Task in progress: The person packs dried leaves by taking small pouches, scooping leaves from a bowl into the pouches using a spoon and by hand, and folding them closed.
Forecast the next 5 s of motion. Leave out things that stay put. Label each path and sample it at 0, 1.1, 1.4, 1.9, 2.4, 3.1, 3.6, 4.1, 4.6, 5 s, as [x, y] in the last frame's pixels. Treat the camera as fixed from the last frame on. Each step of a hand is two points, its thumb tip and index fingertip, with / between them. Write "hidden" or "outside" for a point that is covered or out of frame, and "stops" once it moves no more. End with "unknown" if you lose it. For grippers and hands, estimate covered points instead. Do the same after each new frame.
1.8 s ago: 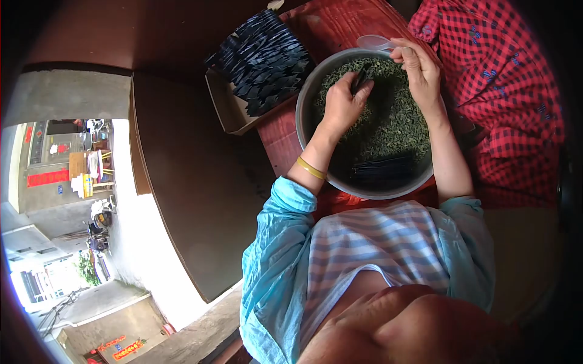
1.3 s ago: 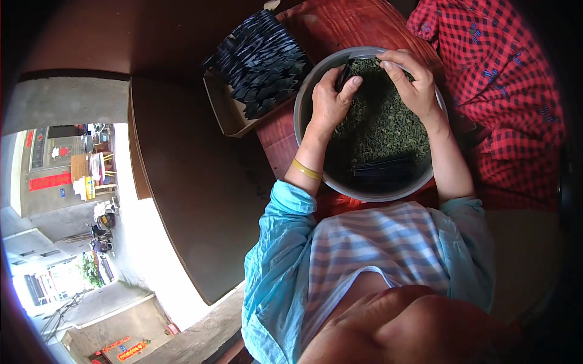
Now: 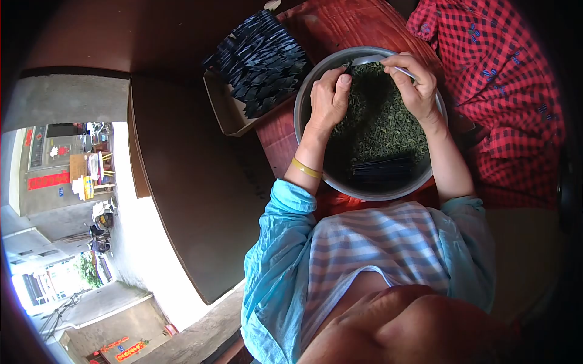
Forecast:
clear plastic spoon: [375, 59] [373, 75] [365, 71] [376, 65] [386, 60] [366, 78] [363, 102] [366, 71] [359, 84] [360, 83]
small black pouch with orange print: [346, 75] [345, 75] [332, 73] [331, 73] [343, 81] [329, 71] [335, 72] [347, 81] [333, 73] [338, 73]
left hand: [348, 75]/[345, 72] [350, 75]/[346, 76] [335, 68]/[334, 76] [333, 69]/[327, 71] [354, 79]/[337, 73] [330, 68]/[326, 74] [337, 70]/[330, 69] [358, 80]/[343, 79] [338, 70]/[332, 75] [342, 73]/[335, 71]
right hand: [391, 69]/[385, 62] [379, 77]/[371, 74] [385, 61]/[378, 59] [351, 111]/[350, 115] [401, 49]/[393, 51] [372, 72]/[372, 70] [366, 86]/[366, 90] [375, 70]/[371, 65] [367, 83]/[367, 77] [360, 98]/[358, 96]

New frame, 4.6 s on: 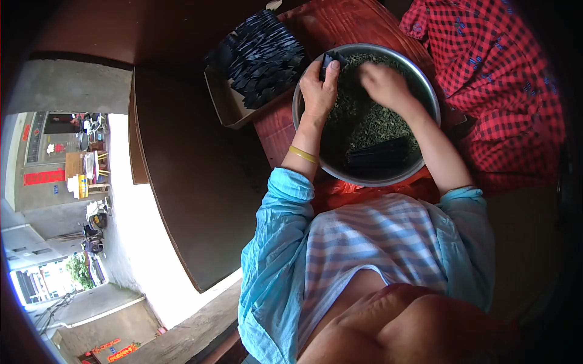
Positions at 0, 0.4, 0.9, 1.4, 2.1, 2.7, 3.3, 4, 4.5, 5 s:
clear plastic spoon: [354, 76] [355, 74] [356, 71] hidden hidden [370, 63] [367, 61] [358, 77] [381, 104] [383, 101]
small black pouch with orange print: [330, 65] [334, 65] [342, 73] [344, 76] [345, 78] [341, 76] [344, 78] [335, 77] [352, 81] [353, 78]
left hand: [334, 61]/[328, 67] [338, 64]/[332, 63] [348, 70]/[341, 71] [356, 86]/[350, 70] [359, 87]/[352, 76] [352, 83]/[345, 71] [354, 77]/[341, 66] [321, 62]/[332, 58] [341, 69]/[338, 55] [351, 75]/[344, 70]
right hand: [362, 75]/[361, 70] [355, 89]/[353, 88] [360, 71]/[357, 65] [354, 81]/[353, 76] [354, 80]/[354, 74] [378, 57]/[374, 58] [385, 60]/[383, 58] [367, 63]/[367, 60] [358, 71]/[356, 67] [361, 66]/[360, 63]

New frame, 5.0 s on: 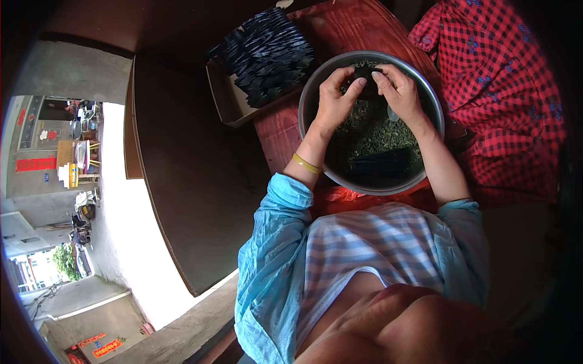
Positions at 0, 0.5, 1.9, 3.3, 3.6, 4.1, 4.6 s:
clear plastic spoon: [393, 111] [395, 108] [368, 111] [372, 117] stops
small black pouch with orange print: [364, 85] [367, 81] [214, 60] hidden hidden hidden hidden
small black pouch with orange print: hidden hidden hidden [386, 174] [384, 170] [384, 163] [388, 153]
left hand: [363, 82]/[356, 76] [359, 77]/[350, 71] [210, 60]/[207, 59] [386, 170]/[383, 163] [392, 169]/[389, 164] [387, 161]/[385, 160] [383, 155]/[385, 153]
right hand: [374, 73]/[373, 71] [377, 74]/[379, 73] [367, 84]/[360, 86] [371, 105]/[364, 102] stops

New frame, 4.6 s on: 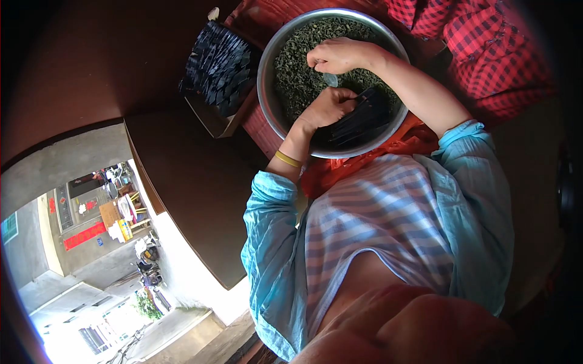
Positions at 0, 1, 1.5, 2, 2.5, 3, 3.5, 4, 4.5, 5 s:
clear plastic spoon: [331, 78] hidden hidden hidden hidden hidden hidden [310, 42] [292, 36] [290, 41]
small black pouch with orange print: [363, 103] [298, 59] [297, 55] [299, 56] [299, 57] [301, 58] [302, 58] [300, 62] [285, 65] [290, 65]
left hand: [357, 107]/[361, 104] [313, 62]/[277, 43] [310, 63]/[275, 39] [310, 65]/[278, 39] [311, 67]/[282, 40] [312, 68]/[284, 40] [311, 67]/[285, 41] [297, 60]/[295, 50] [298, 59]/[299, 57] [303, 61]/[303, 59]
right hand: [320, 66]/[314, 65] [294, 48]/[307, 44] [291, 42]/[299, 46] [294, 43]/[303, 49] [293, 46]/[303, 49] [296, 48]/[302, 50] [299, 47]/[304, 50] [315, 42]/[312, 35] [303, 32]/[293, 29] [301, 31]/[291, 33]

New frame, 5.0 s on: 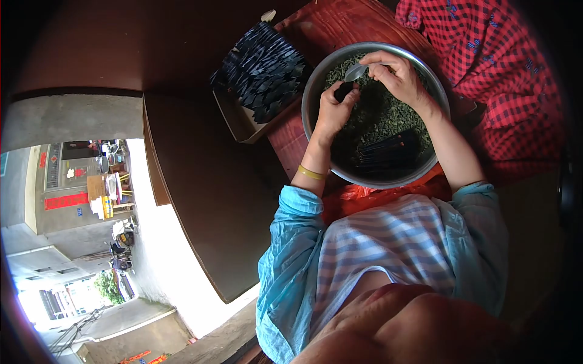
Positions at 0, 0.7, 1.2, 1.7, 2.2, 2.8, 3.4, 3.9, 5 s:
clear plastic spoon: [359, 70] [364, 94] [369, 96] [363, 93] hidden hidden [353, 70] [344, 80] hidden
small black pouch with orange print: [344, 91] [347, 98] [343, 110] [344, 112] [355, 107] [343, 77] [346, 77] [340, 83] [326, 76]
left hand: [357, 91]/[357, 89] [361, 99]/[358, 84] [300, 157]/[281, 145] [325, 284]/[329, 302] [362, 119]/[331, 84] [356, 83]/[332, 65] [355, 85]/[336, 69] [354, 86]/[335, 70] [342, 77]/[315, 64]
right hand: [373, 65]/[362, 62] [359, 94]/[353, 91] [363, 98]/[362, 92] [355, 99]/[356, 94] [350, 93]/[353, 89] [350, 64]/[352, 60] [359, 56]/[357, 60] [347, 76]/[346, 72] [348, 105]/[347, 101]

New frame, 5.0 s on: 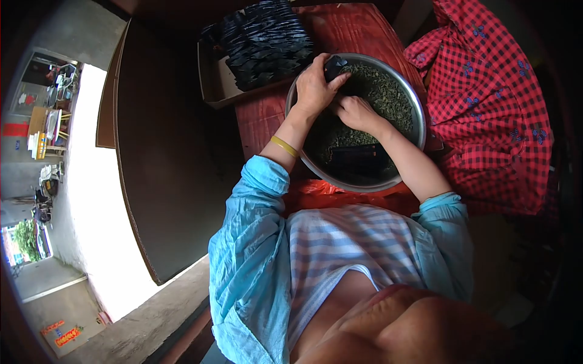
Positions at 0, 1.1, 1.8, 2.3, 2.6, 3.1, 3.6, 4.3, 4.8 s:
clear plastic spoon: hidden [355, 72] [367, 70] [373, 68] [355, 78] [358, 71] [350, 79] [354, 77] [354, 76]
small black pouch with orange print: [334, 69] [344, 80] [333, 72] [340, 79] [343, 82] [340, 80] [341, 80] [347, 82] [341, 80]
left hand: [349, 76]/[329, 55] [354, 94]/[334, 63] [342, 79]/[323, 56] [345, 89]/[326, 60] [350, 93]/[332, 64] [349, 90]/[331, 63] [350, 90]/[332, 61] [351, 90]/[345, 60] [346, 88]/[341, 68]
right hand: [336, 104]/[335, 100] [362, 75]/[361, 69] [339, 101]/[340, 101] [385, 61]/[380, 62] [366, 73]/[363, 70] [369, 71]/[369, 67] [361, 77]/[362, 72] [364, 74]/[362, 70] [351, 84]/[351, 80]

